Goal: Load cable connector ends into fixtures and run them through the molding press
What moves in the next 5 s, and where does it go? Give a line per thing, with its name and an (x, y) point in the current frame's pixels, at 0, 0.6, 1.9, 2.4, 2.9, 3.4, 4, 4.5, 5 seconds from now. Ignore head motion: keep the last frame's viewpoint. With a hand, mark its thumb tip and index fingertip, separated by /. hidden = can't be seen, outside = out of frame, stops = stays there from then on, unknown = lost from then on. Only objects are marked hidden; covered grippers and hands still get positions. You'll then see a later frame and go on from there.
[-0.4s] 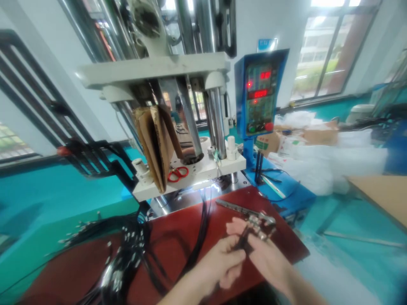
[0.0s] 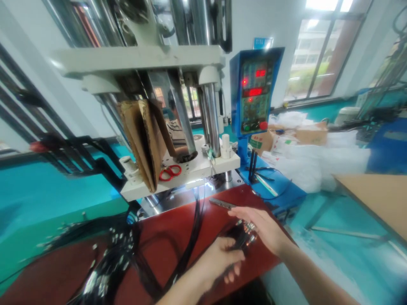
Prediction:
metal fixture bar: (228, 206) (228, 206) (245, 216) (247, 216) (240, 218) (242, 215) (240, 214) (240, 214) (236, 214)
bunch of black cables: (234, 242) (214, 250) (209, 262) (222, 275) (218, 269) stops
left hand: (247, 252)/(243, 256) (257, 234)/(257, 244) (253, 242)/(251, 246) (242, 230)/(244, 238) (249, 242)/(247, 246) (236, 224)/(236, 231) (236, 228)/(239, 232) (234, 226)/(236, 233) (246, 234)/(241, 241)
right hand: (246, 207)/(233, 209) (235, 221)/(225, 224) (255, 228)/(255, 247) (254, 227)/(247, 224) (250, 232)/(244, 224) (253, 228)/(247, 222) (253, 231)/(247, 224) stops

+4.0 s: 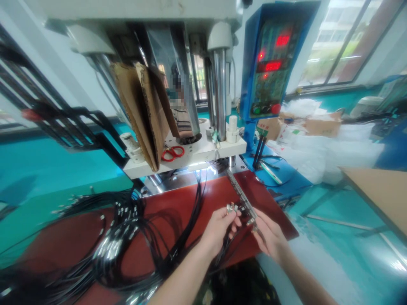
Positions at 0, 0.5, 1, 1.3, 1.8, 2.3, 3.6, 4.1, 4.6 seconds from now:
metal fixture bar: (243, 198) (242, 199) (239, 198) (236, 199) (241, 199) (235, 199) stops
left hand: (238, 211)/(240, 215) (236, 209)/(237, 216) (248, 217)/(242, 224) (246, 217)/(241, 222) (238, 206)/(235, 215) (241, 211)/(239, 218) (227, 209)/(228, 211) (226, 206)/(229, 209) (230, 207)/(226, 213)

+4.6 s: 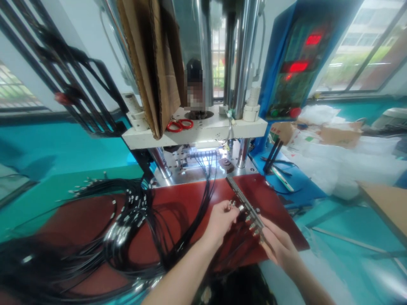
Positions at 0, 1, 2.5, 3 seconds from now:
bunch of black cables: (229, 246) (228, 245) (221, 239) (219, 240)
left hand: (239, 210)/(235, 214) (229, 195)/(231, 203) (232, 201)/(225, 205) (231, 201)/(224, 205)

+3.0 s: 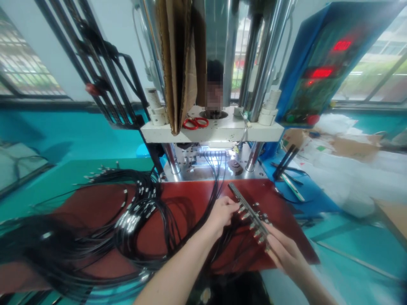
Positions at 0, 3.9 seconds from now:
metal fixture bar: (250, 212) (265, 227)
metal fixture bar: (212, 153) (289, 197)
bunch of black cables: (209, 210) (287, 222)
bunch of black cables: (226, 241) (297, 267)
left hand: (240, 204)/(233, 207) (320, 262)/(322, 281)
right hand: (270, 234)/(261, 223) (298, 207)/(296, 207)

